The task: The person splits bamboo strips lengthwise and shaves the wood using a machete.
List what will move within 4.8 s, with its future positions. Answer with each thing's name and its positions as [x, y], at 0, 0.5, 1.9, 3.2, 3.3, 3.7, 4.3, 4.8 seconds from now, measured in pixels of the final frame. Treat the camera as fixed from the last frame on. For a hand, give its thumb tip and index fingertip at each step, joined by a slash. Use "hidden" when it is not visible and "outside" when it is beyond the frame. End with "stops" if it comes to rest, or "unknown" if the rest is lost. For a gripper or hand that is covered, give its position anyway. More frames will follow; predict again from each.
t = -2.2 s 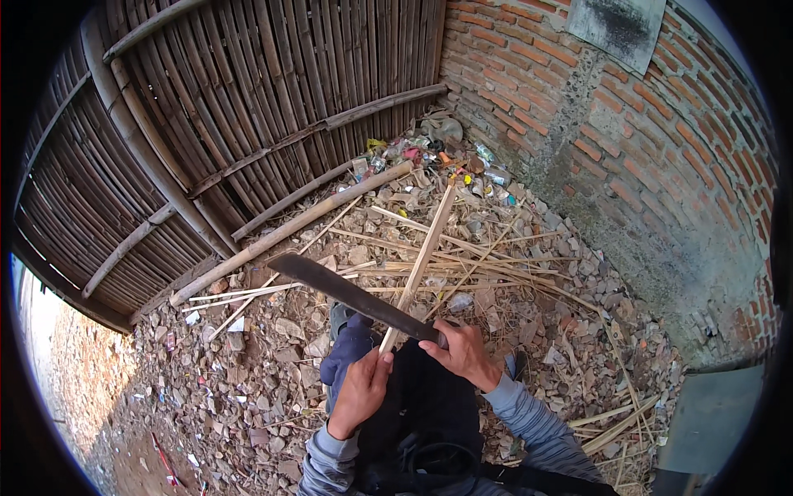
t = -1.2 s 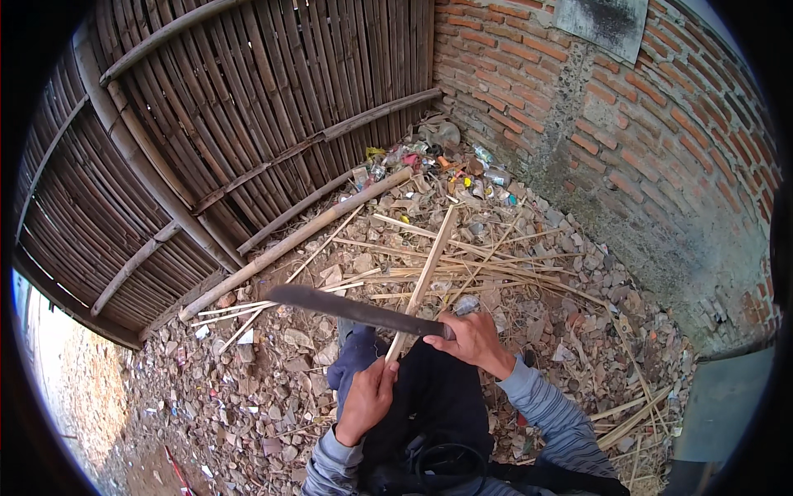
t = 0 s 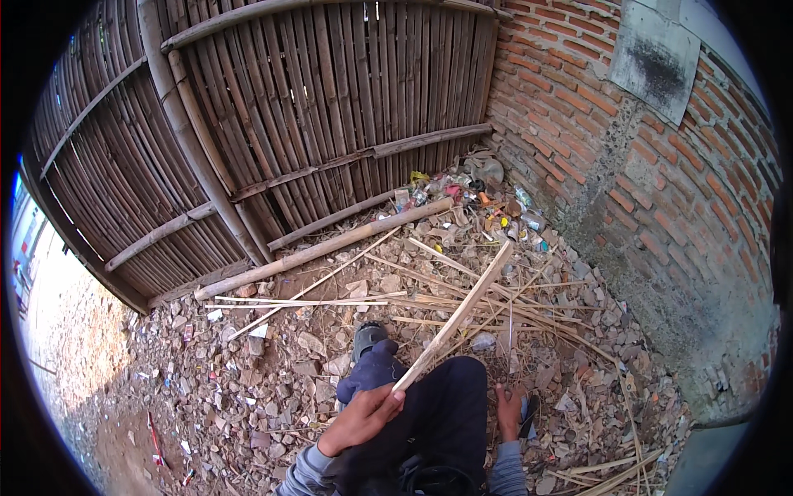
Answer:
long steel machete: [511, 347] [557, 345] [488, 343] [515, 302] [504, 300] [513, 308] [580, 314] [510, 313]
flat pale bamboo strip: [454, 322] [336, 368] [516, 227] [455, 257] [451, 253] [421, 248] [399, 251] [347, 266]
left hand: [401, 394]/[396, 410] [396, 372]/[390, 368] [474, 382]/[468, 365] [467, 324]/[474, 319] [465, 324]/[470, 319] [441, 311]/[447, 307] [402, 298]/[417, 318] [419, 318]/[431, 321]
right hand: [500, 385]/[501, 396] [525, 391]/[526, 399] [461, 385]/[463, 394] [469, 389]/[472, 382] [466, 386]/[468, 384] [468, 390]/[471, 396] [529, 377]/[534, 368] [469, 381]/[469, 378]

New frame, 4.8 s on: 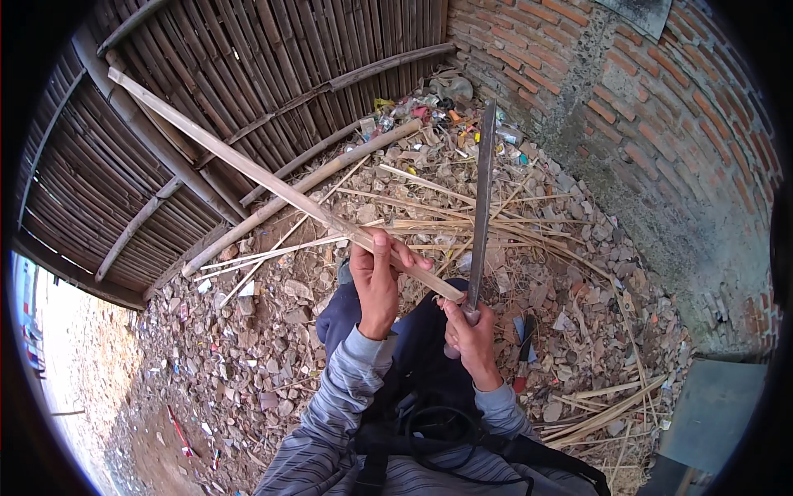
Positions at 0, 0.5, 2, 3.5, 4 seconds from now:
long steel machete: [482, 223] [555, 235] [391, 265] [477, 215] [445, 215]
flat pale bamboo strip: [287, 193] [331, 320] [433, 302] [421, 305] [422, 305]
left hand: [373, 236]/[389, 239] [401, 312]/[418, 299] [425, 331]/[415, 335] [417, 327]/[408, 326] [420, 323]/[419, 321]
right hand: [445, 303]/[446, 300] [506, 284]/[501, 299] [446, 329]/[464, 321] [490, 284]/[486, 300] [466, 301]/[477, 303]

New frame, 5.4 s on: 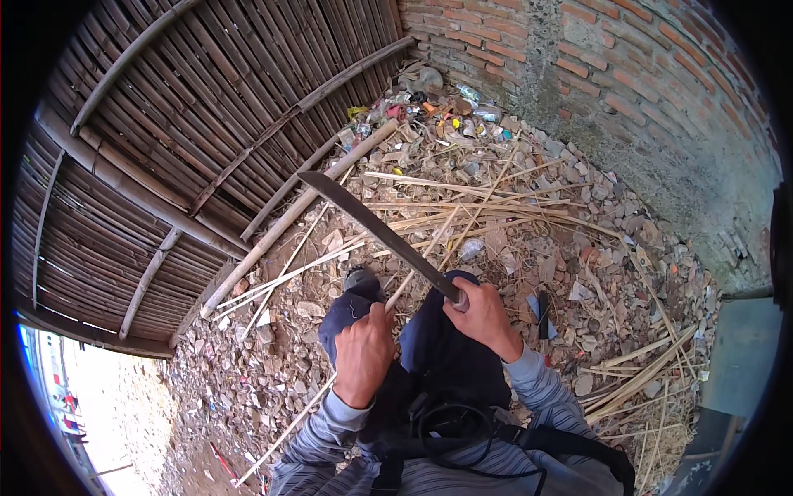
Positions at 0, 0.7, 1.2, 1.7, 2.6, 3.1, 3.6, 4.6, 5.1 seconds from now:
long steel machete: [390, 239] [404, 223] [390, 238] [352, 273] [437, 194] [472, 191] [386, 238] [376, 237] [390, 219]
flat pale bamboo strip: [365, 337] [385, 320] [369, 318] [389, 315] [376, 331] [380, 320] [405, 302] stops
left hand: [393, 313]/[382, 317] [394, 325]/[384, 326] [389, 302]/[378, 308] [399, 316]/[387, 322] [386, 335]/[375, 343] [395, 308]/[387, 314] [415, 310]/[400, 309] [400, 315]/[390, 321] [401, 321]/[389, 325]
right hand: [442, 305]/[451, 292] [454, 289]/[460, 277] [449, 303]/[458, 296] [432, 313]/[436, 299] [474, 259]/[478, 257] [490, 267]/[485, 282] [444, 297]/[458, 288] [435, 287]/[450, 278] [441, 277]/[457, 273]

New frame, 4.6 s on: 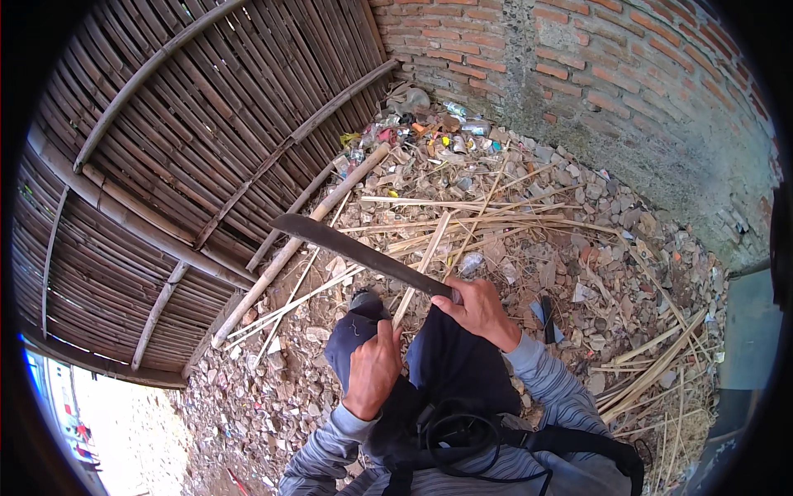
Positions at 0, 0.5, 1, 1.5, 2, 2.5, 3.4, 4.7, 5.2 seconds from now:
long steel machete: [372, 259] [384, 241] [360, 287] [512, 207] [495, 198] [431, 243] [447, 237] [407, 247] [390, 238]
flat pale bamboo strip: [399, 316] [403, 315] [409, 322] [378, 319] [304, 334] [250, 239] [228, 282] [278, 386] [275, 394]
left hand: [399, 331]/[390, 336] [401, 336]/[390, 341] [405, 343]/[393, 349] [375, 344]/[365, 350] [379, 326]/[372, 300] [373, 306]/[378, 294] [263, 290]/[317, 299] [225, 410]/[283, 402] [240, 403]/[293, 398]
right hand: [431, 302]/[446, 293] [436, 292]/[452, 287] [433, 309]/[450, 293] [508, 256]/[509, 276] [480, 287]/[480, 269] [446, 320]/[453, 317] [432, 322]/[436, 321] [433, 304]/[435, 325] [429, 301]/[434, 325]

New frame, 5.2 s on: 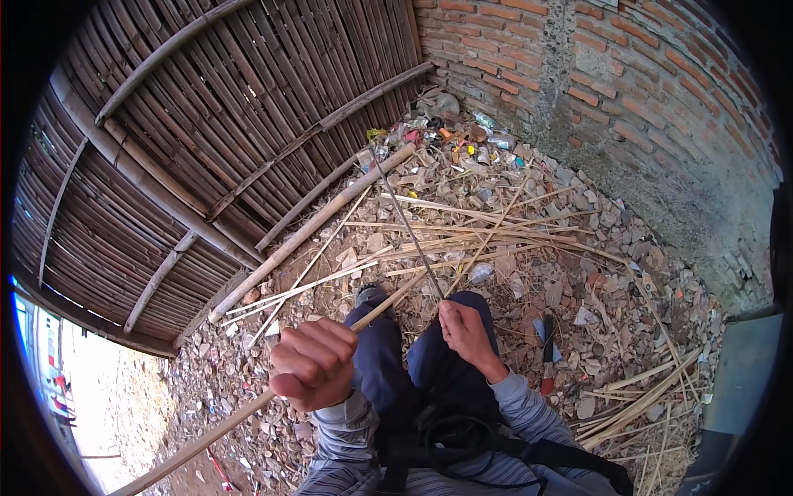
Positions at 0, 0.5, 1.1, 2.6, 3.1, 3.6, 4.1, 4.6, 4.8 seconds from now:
long steel machete: [413, 236] [371, 256] [470, 229] [475, 240] [470, 257] [438, 263] [389, 265] [461, 223] [387, 274]
flat pale bamboo strip: [291, 378] [289, 381] [277, 205] [470, 280] [442, 294] [394, 284] [401, 282] [393, 281] [403, 288]
left hand: [256, 385]/[306, 384] [270, 377]/[317, 379] [351, 247]/[367, 294] [422, 334]/[434, 344] [410, 341]/[411, 338] [367, 294]/[382, 292] [313, 283]/[342, 314] [313, 281]/[339, 309] [328, 291]/[350, 323]
right hand: [444, 302]/[444, 327] [425, 329]/[424, 334] [460, 321]/[457, 313] [474, 308]/[472, 307] [470, 318]/[469, 321] [453, 323]/[445, 334] [421, 318]/[413, 344] [424, 316]/[431, 321] [417, 346]/[427, 348]

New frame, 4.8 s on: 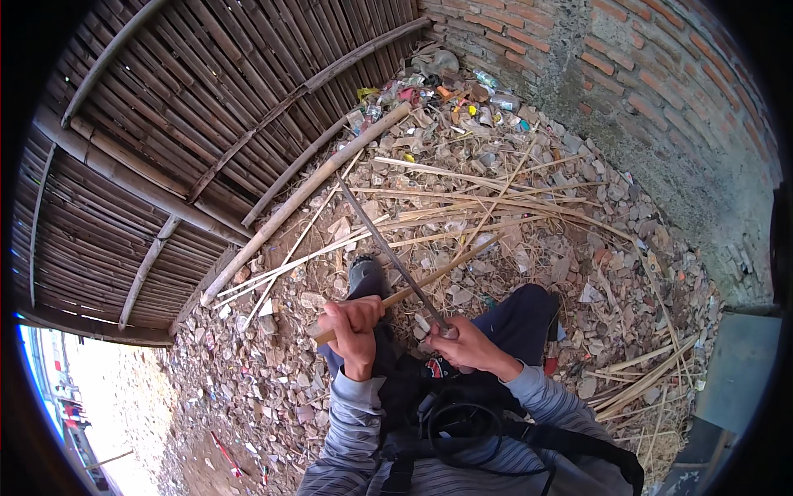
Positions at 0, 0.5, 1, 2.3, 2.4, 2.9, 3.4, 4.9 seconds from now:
long steel machete: [392, 258] [391, 259] [373, 267] [431, 253] [400, 252] [441, 244] [407, 269] [416, 257]
flat pale bamboo strip: [415, 286] [417, 284] [415, 291] [427, 281] [428, 282] [429, 281] [376, 314] [394, 319]
left hand: [324, 297]/[353, 328] [325, 310]/[350, 331] [326, 318]/[350, 335] [344, 306]/[356, 328] [346, 307]/[358, 329] [341, 304]/[358, 326] [276, 365]/[313, 371] [360, 393]/[353, 381]
right hand: [427, 341]/[437, 343] [432, 343]/[441, 342] [426, 344]/[436, 341] [446, 309]/[454, 313] [438, 320]/[446, 320] [458, 309]/[465, 315] [430, 338]/[444, 343] [439, 309]/[447, 312]

